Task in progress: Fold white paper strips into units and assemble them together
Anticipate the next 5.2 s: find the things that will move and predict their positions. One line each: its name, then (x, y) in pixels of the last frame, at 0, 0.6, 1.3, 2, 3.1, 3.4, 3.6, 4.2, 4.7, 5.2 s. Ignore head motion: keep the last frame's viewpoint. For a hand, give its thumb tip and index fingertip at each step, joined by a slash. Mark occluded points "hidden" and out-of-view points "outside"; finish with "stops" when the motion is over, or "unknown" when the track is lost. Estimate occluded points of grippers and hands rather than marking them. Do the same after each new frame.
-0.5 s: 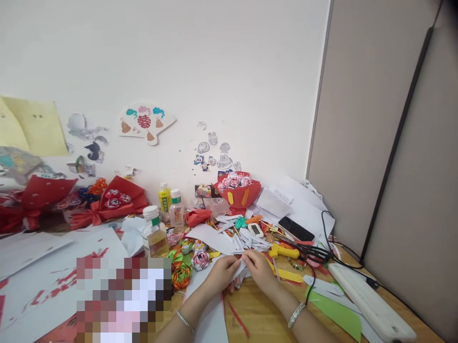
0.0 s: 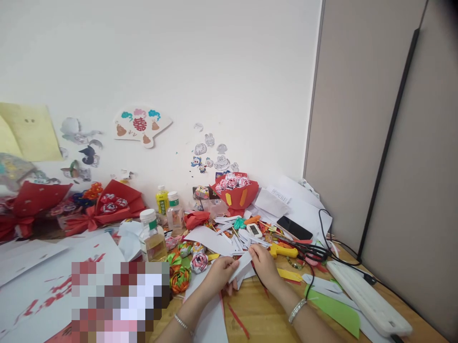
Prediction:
white paper strip: (242, 265) (242, 260) (243, 261) (242, 261) (238, 267) (238, 264) (238, 264) (240, 257) (237, 277) (241, 279)
left hand: (242, 261)/(238, 273) (239, 257)/(235, 268) (238, 256)/(231, 271) (236, 262)/(232, 271) (235, 263)/(233, 271) (234, 262)/(235, 265) (239, 273)/(238, 263) (241, 259)/(244, 258) (236, 262)/(237, 268) (239, 257)/(235, 266)
right hand: (251, 248)/(248, 255) (254, 245)/(251, 253) (254, 245)/(253, 255) (251, 248)/(249, 256) (247, 252)/(244, 259) (244, 254)/(248, 264) (242, 255)/(246, 266) (242, 255)/(241, 260) (240, 261)/(238, 265) (241, 261)/(241, 268)

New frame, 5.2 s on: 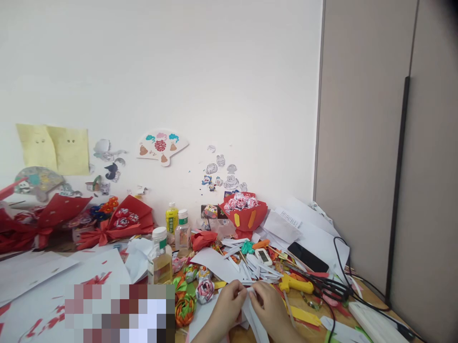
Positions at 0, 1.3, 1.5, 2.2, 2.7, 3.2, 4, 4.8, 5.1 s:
white paper strip: (252, 314) (247, 303) (247, 298) (251, 304) (252, 308) (255, 307) (249, 273) (247, 276) (248, 277)
left hand: (249, 287)/(245, 297) (248, 284)/(243, 294) (248, 285)/(243, 294) (247, 287)/(246, 294) (246, 292)/(246, 300) (244, 292)/(246, 301) (248, 286)/(243, 287) (254, 298)/(249, 295) (256, 303)/(251, 295)
right hand: (252, 291)/(251, 300) (248, 291)/(245, 294) (251, 288)/(248, 297) (253, 289)/(250, 295) (252, 291)/(249, 297) (254, 288)/(251, 293) (249, 292)/(247, 295) (253, 293)/(248, 288) (253, 295)/(249, 290)

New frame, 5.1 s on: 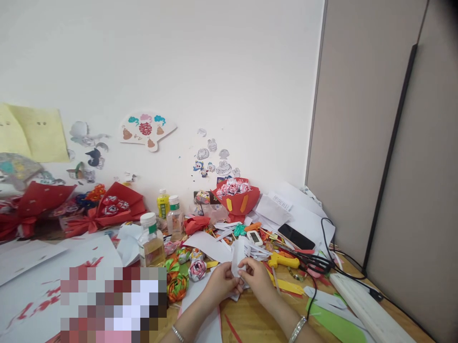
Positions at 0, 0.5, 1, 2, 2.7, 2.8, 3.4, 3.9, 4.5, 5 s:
left hand: (245, 280)/(241, 273) (241, 270)/(239, 272) (241, 277)/(240, 272) (248, 280)/(242, 273) (246, 274)/(241, 271) (246, 276)/(241, 272) (246, 274)/(241, 273) (246, 277)/(242, 270) (244, 273)/(242, 274) (243, 271)/(240, 277)

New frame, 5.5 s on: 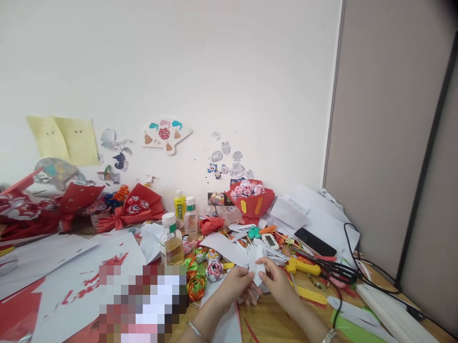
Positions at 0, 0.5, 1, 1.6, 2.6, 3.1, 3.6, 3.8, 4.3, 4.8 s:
white paper strip: (255, 263) (256, 261) (259, 260) (256, 265) (253, 275) (252, 285) (251, 284) (256, 292) (257, 297) (257, 300)
left hand: (259, 271)/(258, 284) (260, 269)/(256, 282) (263, 271)/(259, 282) (259, 270)/(254, 280) (255, 269)/(254, 268) (250, 265)/(247, 268) (250, 261)/(248, 269) (255, 266)/(253, 275) (255, 270)/(255, 276) (254, 272)/(257, 279)
right hand: (260, 273)/(257, 265) (260, 272)/(257, 264) (260, 274)/(256, 260) (261, 269)/(260, 257) (257, 273)/(255, 254) (256, 279)/(249, 261) (257, 274)/(250, 263) (258, 270)/(257, 278) stops

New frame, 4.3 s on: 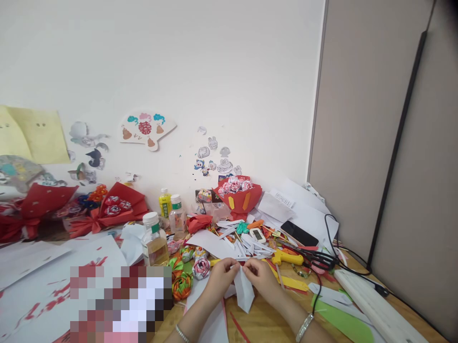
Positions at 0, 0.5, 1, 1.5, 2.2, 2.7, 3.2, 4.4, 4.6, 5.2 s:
white paper strip: (243, 290) (243, 293) (242, 293) (239, 294) (240, 297) (241, 300) (238, 290) (242, 251) stops
left hand: (241, 264)/(241, 270) (240, 266)/(243, 273) (241, 266)/(243, 271) (241, 266)/(243, 271) (240, 267)/(243, 273) (241, 270)/(241, 277) (237, 264)/(237, 270) (234, 257)/(232, 266) (241, 259)/(237, 271) (244, 263)/(239, 274)
right hand: (244, 266)/(244, 274) (244, 268)/(244, 274) (243, 268)/(246, 274) (243, 271)/(246, 276) (242, 270)/(246, 278) (243, 268)/(245, 278) (244, 269)/(245, 278) (245, 269)/(237, 263) (242, 271)/(239, 268) (244, 266)/(244, 261)

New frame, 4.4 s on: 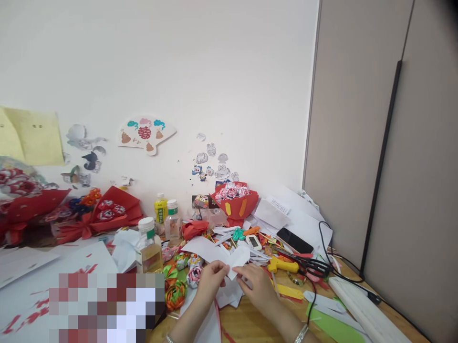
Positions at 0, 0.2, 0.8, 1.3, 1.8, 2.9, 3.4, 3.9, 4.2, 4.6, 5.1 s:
white paper strip: (238, 259) (239, 259) (240, 259) (238, 258) (239, 260) (241, 267) (244, 267) (241, 272) (239, 273) (238, 270) (237, 276)
left hand: (230, 265)/(227, 274) (236, 267)/(232, 280) (240, 271)/(235, 283) (238, 269)/(232, 282) (239, 272)/(236, 283) (236, 272)/(233, 284) (233, 275)/(234, 284) (235, 270)/(238, 266) (230, 272)/(235, 263) (229, 267)/(232, 261) (232, 262)/(230, 275)
right hand: (241, 277)/(233, 271) (237, 280)/(235, 276) (240, 274)/(239, 269) (240, 275)/(238, 271) (241, 273)/(241, 268) (243, 276)/(240, 268) (254, 257)/(251, 252) (248, 262)/(247, 268) (247, 265)/(244, 262) (249, 265)/(245, 263) (248, 267)/(243, 269)

